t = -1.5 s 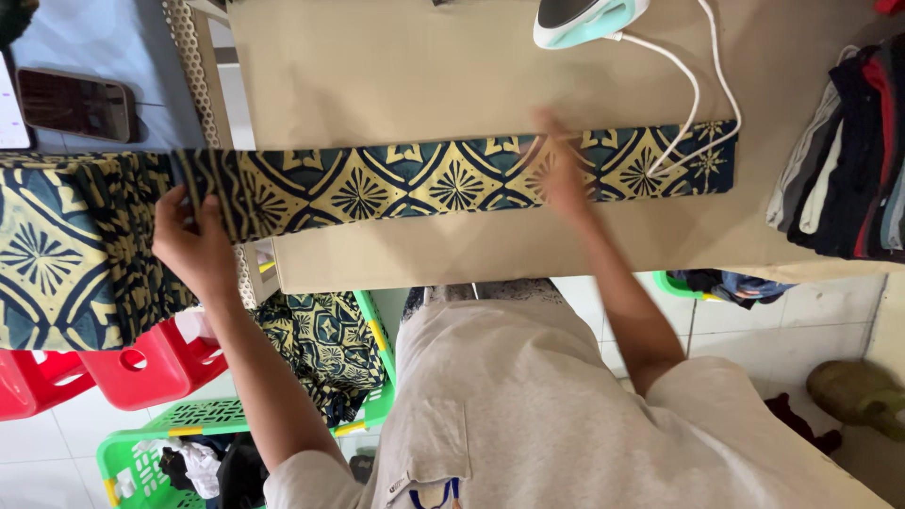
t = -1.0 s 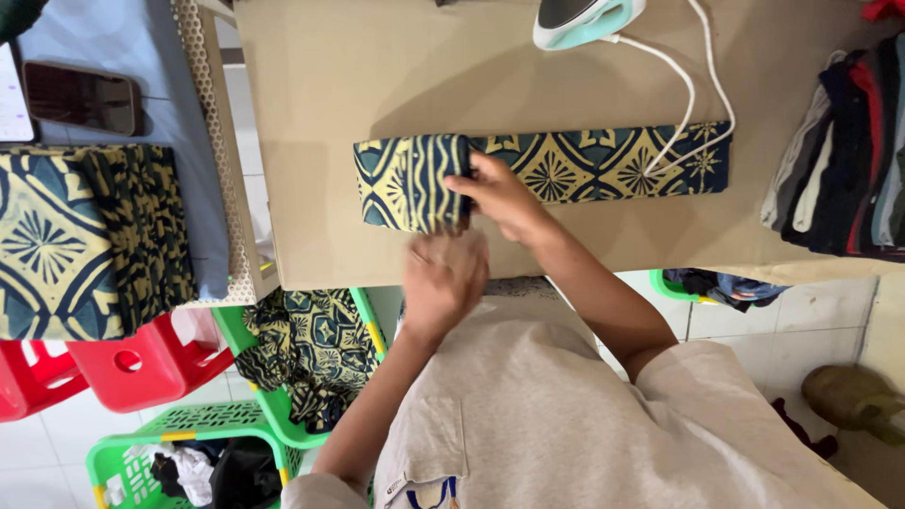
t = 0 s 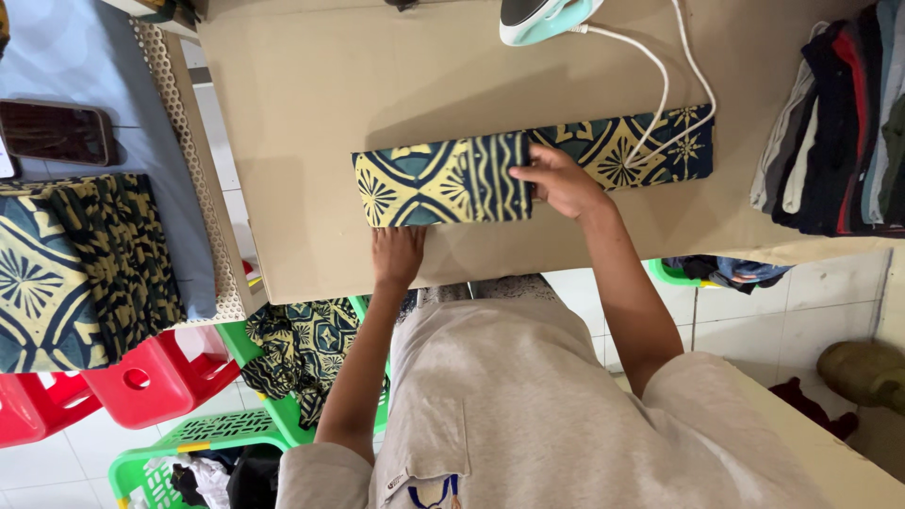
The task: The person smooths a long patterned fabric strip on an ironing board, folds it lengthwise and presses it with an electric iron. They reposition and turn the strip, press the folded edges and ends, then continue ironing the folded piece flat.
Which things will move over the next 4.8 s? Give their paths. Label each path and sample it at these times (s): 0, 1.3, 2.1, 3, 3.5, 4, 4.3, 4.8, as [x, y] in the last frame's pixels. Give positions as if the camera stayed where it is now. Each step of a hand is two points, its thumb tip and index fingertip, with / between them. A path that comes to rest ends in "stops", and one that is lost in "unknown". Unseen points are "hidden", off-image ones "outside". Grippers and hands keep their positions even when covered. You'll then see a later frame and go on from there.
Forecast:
navy and yellow patterned fabric strip: [526, 167] [438, 176] [532, 164] [548, 165] stops
left hand: [424, 226]/[405, 220] [256, 215]/[249, 217] [483, 191]/[478, 136] [445, 177]/[448, 144] [389, 188]/[393, 166] [383, 182]/[392, 169] [381, 176]/[385, 166] [392, 164]/[387, 159]
right hand: [511, 171]/[503, 158] [375, 240]/[386, 188] [367, 258]/[376, 230] [405, 241]/[393, 238] [527, 167]/[539, 168] [534, 177]/[545, 165] [545, 180]/[556, 167] [547, 166]/[555, 153]

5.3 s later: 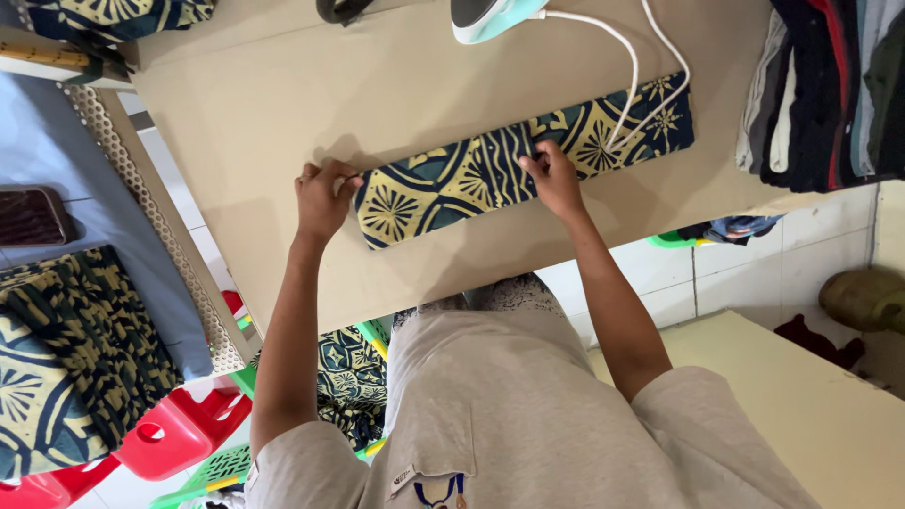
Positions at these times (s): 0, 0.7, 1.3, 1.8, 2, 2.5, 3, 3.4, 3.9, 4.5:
navy and yellow patterned fabric strip: [523, 160] [519, 158] [516, 161] [499, 172] [440, 190] [414, 194] [484, 174] [499, 169] [515, 161] [514, 161]
left hand: [358, 181]/[352, 176] [390, 191]/[361, 155] [381, 201]/[351, 173] [437, 251]/[423, 224] [407, 241]/[376, 215] [392, 201]/[354, 179] [419, 209]/[391, 197] [416, 237]/[394, 226] [409, 261]/[397, 235] [405, 269]/[394, 239]
right hand: [515, 153]/[531, 149] [515, 148]/[529, 155] [516, 137]/[528, 146] [333, 215]/[353, 171] [211, 284]/[222, 248] [179, 289]/[178, 261] [306, 156]/[319, 117] [457, 129]/[469, 106] [511, 167]/[523, 148] [508, 162]/[520, 150]

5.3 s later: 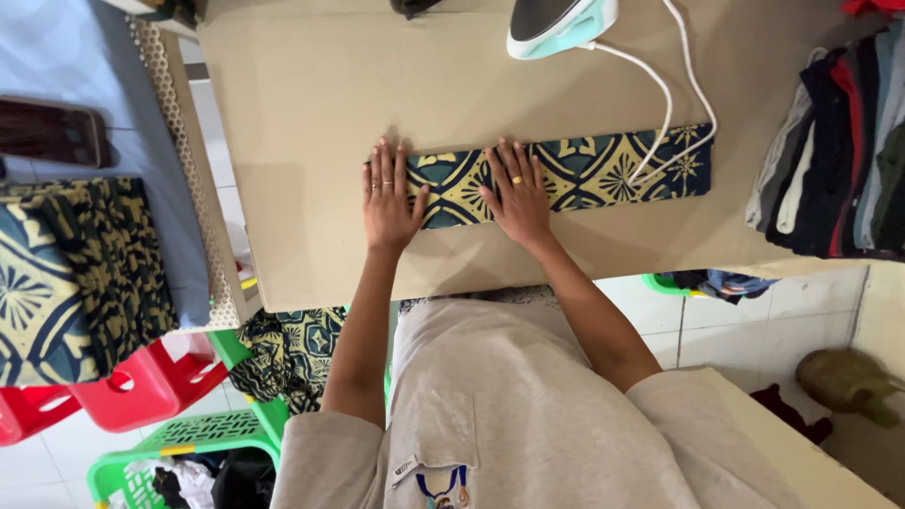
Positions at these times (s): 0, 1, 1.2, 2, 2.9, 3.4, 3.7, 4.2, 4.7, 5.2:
navy and yellow patterned fabric strip: [544, 177] [531, 180] [535, 181] [515, 180] stops
turquoise and white electric iron: [561, 23] [561, 23] [561, 23] [561, 23] [553, 18] [399, 211] [360, 198] [352, 225] [399, 219] [452, 207]
left hand: [426, 184]/[396, 146] [394, 182]/[358, 165] [389, 187]/[361, 189] [439, 184]/[400, 155] [374, 192]/[354, 163] [324, 215]/[325, 204] [331, 219]/[331, 206] [302, 206]/[302, 193] [336, 185]/[331, 158] [381, 185]/[380, 151]
right hand: [481, 187]/[491, 148] [527, 178]/[553, 141] [569, 173]/[594, 141] [649, 151]/[688, 137] [565, 17]/outside [405, 200]/[418, 170] [369, 181]/[376, 143] [363, 216]/[363, 173] [407, 211]/[418, 174] [463, 199]/[482, 167]

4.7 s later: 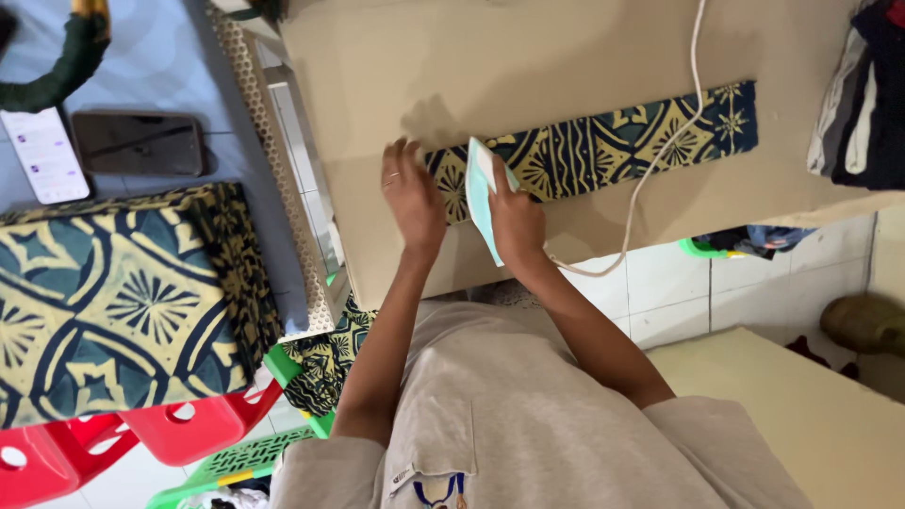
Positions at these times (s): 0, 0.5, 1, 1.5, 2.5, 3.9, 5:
turquoise and white electric iron: [489, 198] [536, 181] [565, 177] [587, 168] [620, 143] [792, 90] [827, 69]
left hand: [422, 171]/[416, 143] [456, 169]/[454, 135] [454, 167]/[454, 134] [452, 165]/[449, 133] [507, 169]/[498, 133] [603, 163]/[604, 124] [578, 156]/[564, 120]
right hand: [487, 191]/[499, 152] [541, 174]/[560, 138] [571, 169]/[590, 136] [593, 155]/[614, 124] [619, 138]/[634, 106] [792, 76]/[823, 60] [798, 89]/[876, 68]

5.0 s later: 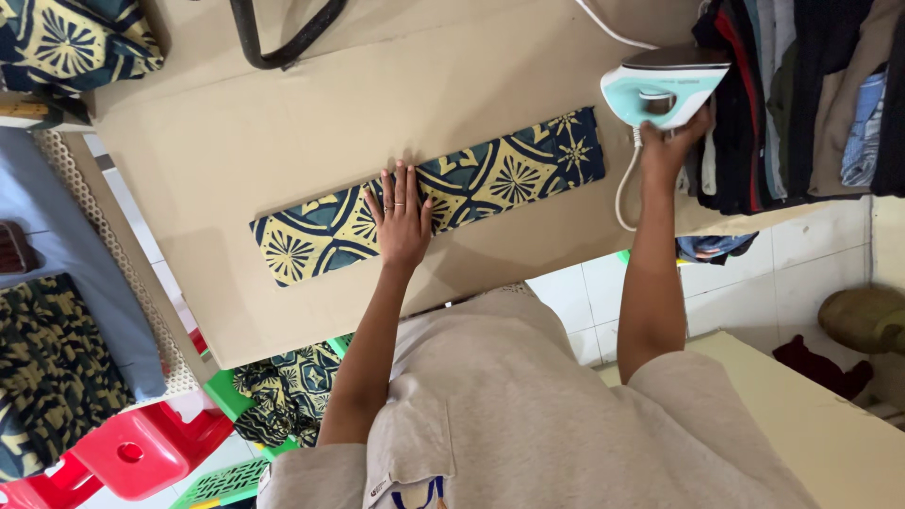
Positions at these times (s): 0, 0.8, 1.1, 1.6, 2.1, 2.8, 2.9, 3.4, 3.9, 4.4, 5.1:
navy and yellow patterned fabric strip: [431, 195] [432, 198] [339, 244] [350, 220] [354, 221] [407, 208] [402, 206] [402, 204] [437, 195] [448, 192] [427, 200]
left hand: [428, 201]/[407, 168] [378, 196]/[358, 162] [251, 209]/[289, 195] [300, 219]/[294, 216] [302, 219]/[290, 202] [523, 126]/[505, 115] [517, 121]/[500, 108] [532, 129]/[517, 110] [453, 199]/[432, 163] [465, 198]/[431, 170] [469, 188]/[445, 165]
right hand: [640, 112]/[713, 84] [564, 152]/[582, 148] [361, 241]/[370, 233] [374, 254]/[376, 213] [418, 154]/[406, 136] [419, 233]/[431, 196] [428, 219]/[433, 201] [494, 195]/[551, 185] [585, 149]/[593, 141] [608, 157]/[618, 154] [546, 186]/[562, 183]

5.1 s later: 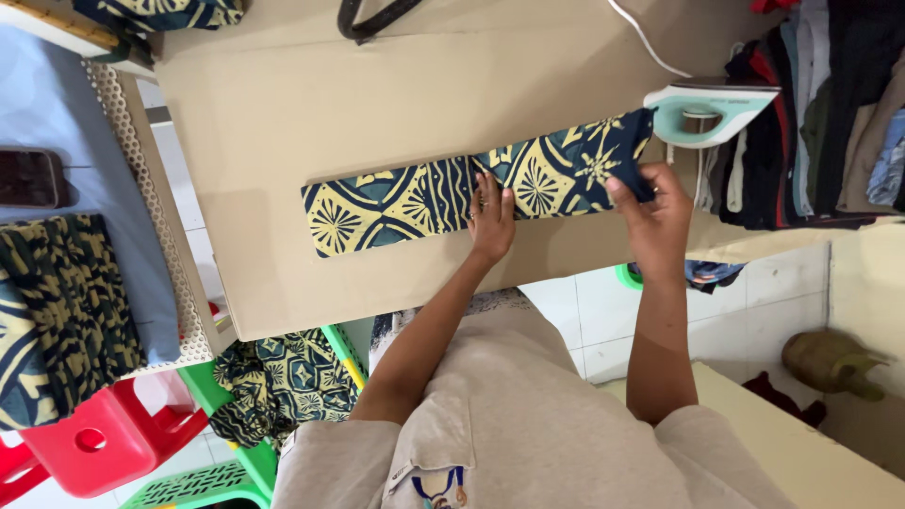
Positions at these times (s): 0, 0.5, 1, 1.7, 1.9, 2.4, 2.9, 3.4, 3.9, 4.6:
navy and yellow patterned fabric strip: [481, 188] [427, 199] [400, 195] [400, 202] [399, 205] [403, 205] [411, 199] [440, 196] stops
left hand: [512, 186]/[487, 164] [498, 213]/[480, 175] [493, 218]/[495, 220] [323, 203]/[317, 207] [328, 197]/[316, 211] [319, 189]/[310, 203] [324, 192]/[325, 204] [347, 205]/[345, 210] [352, 196]/[347, 207] [395, 197]/[367, 173]
right hand: [612, 181]/[626, 179] [495, 195]/[507, 191] [378, 228]/[379, 213] [385, 206]/[387, 197] [446, 159]/[453, 157] [442, 150]/[458, 150] [486, 152]/[496, 167] [531, 171]/[533, 168] [505, 182]/[510, 181] [492, 153]/[510, 125]

